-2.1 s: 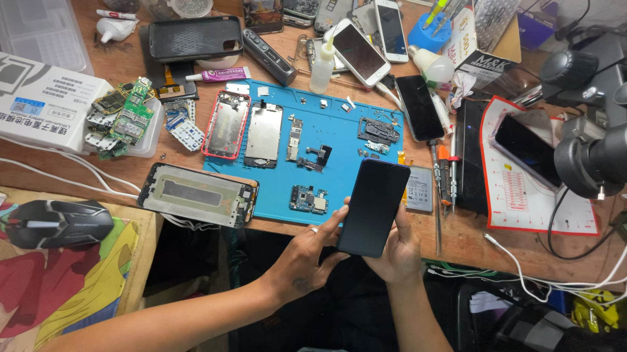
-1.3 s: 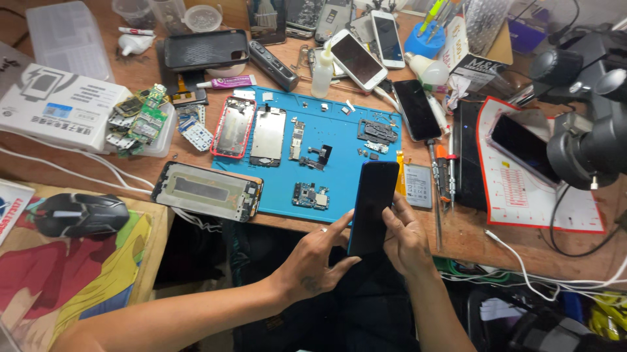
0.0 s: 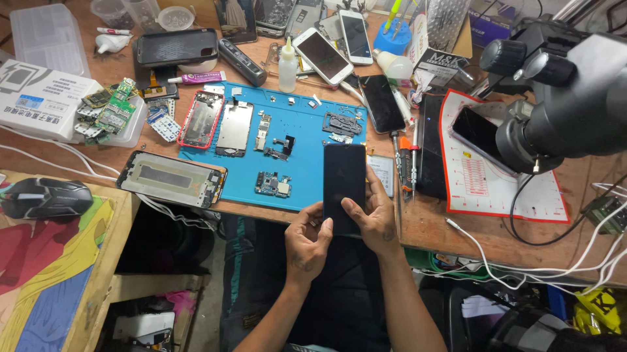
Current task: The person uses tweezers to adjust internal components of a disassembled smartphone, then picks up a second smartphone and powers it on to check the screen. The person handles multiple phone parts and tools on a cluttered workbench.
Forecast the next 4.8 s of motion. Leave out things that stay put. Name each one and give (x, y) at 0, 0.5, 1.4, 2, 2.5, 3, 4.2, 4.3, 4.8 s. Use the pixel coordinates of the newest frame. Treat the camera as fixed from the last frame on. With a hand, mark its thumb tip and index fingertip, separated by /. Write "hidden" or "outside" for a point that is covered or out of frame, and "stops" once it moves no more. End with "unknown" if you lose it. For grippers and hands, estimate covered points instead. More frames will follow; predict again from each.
blue Vivo smartphone with dark screen: (345, 189) (341, 184) (317, 193) (317, 192) (341, 183) (370, 189) stops
left hand: (330, 220)/(329, 202) (329, 218)/(326, 197) (304, 226)/(304, 210) (307, 225)/(306, 209) (332, 218)/(329, 196) (357, 237)/(357, 210) (350, 242)/(352, 215) (350, 241)/(353, 215) (349, 236)/(352, 217)
right hand: (343, 202)/(359, 162) (344, 200)/(358, 165) (364, 196)/(371, 183) (365, 196)/(367, 182) (355, 204)/(376, 166) (358, 214)/(387, 169) (352, 212)/(381, 169) stops

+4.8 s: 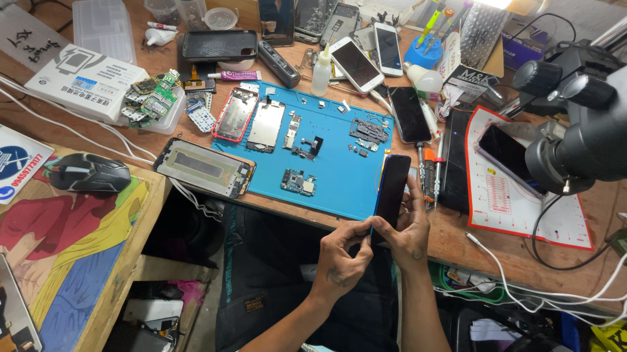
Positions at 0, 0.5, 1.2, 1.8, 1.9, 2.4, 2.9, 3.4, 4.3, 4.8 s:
blue Vivo smartphone with dark screen: (391, 198) (386, 202) (380, 207) (380, 207) (380, 207) (378, 208) (377, 208) (375, 209) (364, 214) (355, 224)
left hand: (369, 238)/(374, 221) (373, 224)/(373, 218) (369, 184)/(371, 180) (371, 188)/(372, 161) (373, 190)/(374, 164) (368, 191)/(369, 165) (366, 189)/(369, 169) (361, 188)/(366, 173) (342, 189)/(348, 187) (326, 213)/(336, 200)
right hand: (373, 217)/(406, 175) (379, 231)/(399, 175) (369, 237)/(387, 180) (367, 238)/(388, 180) (365, 238)/(388, 179) (363, 239)/(386, 180) (359, 239)/(386, 178) (356, 242)/(384, 178) (346, 251)/(378, 186) (344, 261)/(364, 195)

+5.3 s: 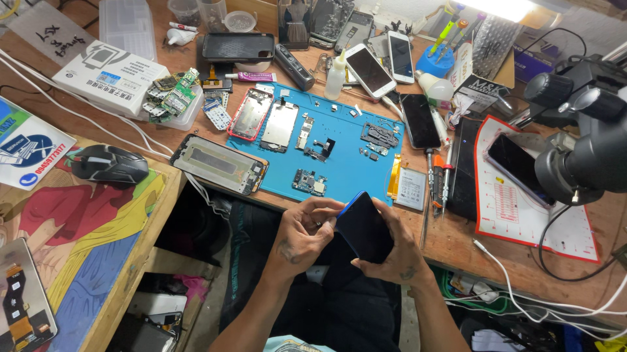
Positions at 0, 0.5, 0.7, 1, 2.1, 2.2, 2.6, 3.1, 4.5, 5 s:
blue Vivo smartphone with dark screen: (364, 229) (359, 232) (355, 234) (353, 237) (359, 258) (359, 255) (358, 232) (362, 235) (398, 214) (357, 224)
left hand: (335, 222)/(343, 206) (329, 223)/(336, 212) (326, 222)/(332, 214) (327, 220)/(330, 214) (335, 232)/(347, 231) (335, 229)/(346, 228) (324, 215)/(335, 210) (328, 217)/(338, 215) (382, 242)/(382, 213) (335, 207)/(325, 192)
right hand: (353, 263)/(376, 201) (353, 265)/(370, 205) (352, 265)/(363, 205) (354, 267)/(357, 208) (376, 288)/(363, 223) (377, 282)/(363, 217) (375, 260)/(367, 202) (379, 257)/(371, 209) (393, 226)/(396, 206) (390, 226)/(388, 215)

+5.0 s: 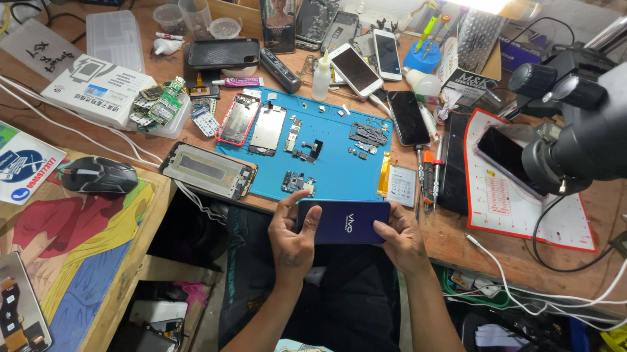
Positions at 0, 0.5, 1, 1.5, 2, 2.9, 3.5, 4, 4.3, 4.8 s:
blue Vivo smartphone with dark screen: (344, 222) (349, 199) (354, 192) stops
left hand: (320, 206)/(310, 192) (363, 208)/(346, 192) (373, 189)/(350, 169) (374, 190)/(347, 170) (358, 190)/(343, 170) (369, 194)/(344, 171) stops
right hand: (378, 223)/(376, 211) (368, 228)/(376, 214) (376, 240)/(370, 217) (384, 231)/(377, 215) (385, 226)/(377, 215) (384, 225)/(377, 213) (384, 221)/(379, 213) (383, 226)/(379, 209) stops

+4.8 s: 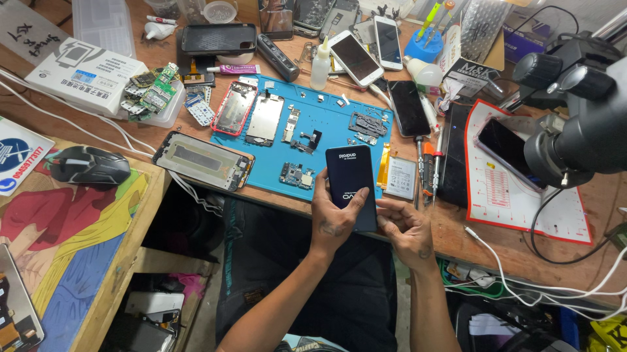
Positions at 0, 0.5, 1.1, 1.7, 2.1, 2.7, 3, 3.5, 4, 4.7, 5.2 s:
left hand: (367, 189)/(341, 166) (366, 188)/(340, 167) (368, 188)/(342, 165) (334, 180)/(342, 162) (338, 177)/(346, 164) (330, 179)/(343, 164) (330, 180)/(342, 162) (329, 179)/(344, 164) (344, 179)/(344, 164) (357, 175)/(351, 168) (359, 175)/(354, 171)

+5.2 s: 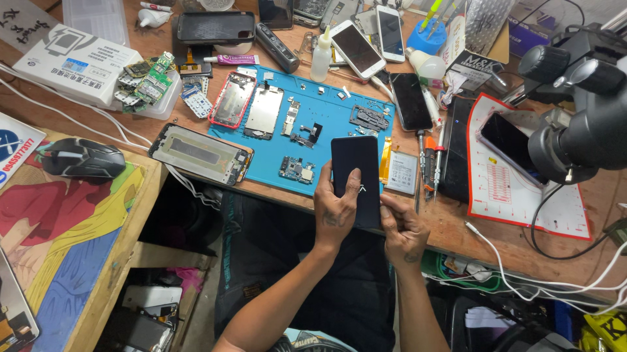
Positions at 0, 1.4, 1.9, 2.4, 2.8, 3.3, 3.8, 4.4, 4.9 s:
blue Vivo smartphone with dark screen: (356, 183) (370, 195) (369, 194) (368, 195) (367, 197) (369, 199) (371, 202) (372, 208) (373, 211)
left hand: (359, 170)/(353, 166) (371, 181)/(363, 166) (370, 180)/(363, 164) (369, 183)/(362, 166) (369, 184)/(361, 168) (371, 186)/(363, 169) (374, 190)/(367, 172) (379, 200)/(373, 179) (382, 205)/(375, 182)
right hand: (383, 210)/(384, 198) (394, 193)/(390, 196) (395, 185)/(389, 188) (400, 180)/(405, 156) (402, 175)/(399, 159) (408, 169)/(402, 161) (412, 172)/(405, 167) (419, 184)/(409, 180) (414, 188)/(409, 183)

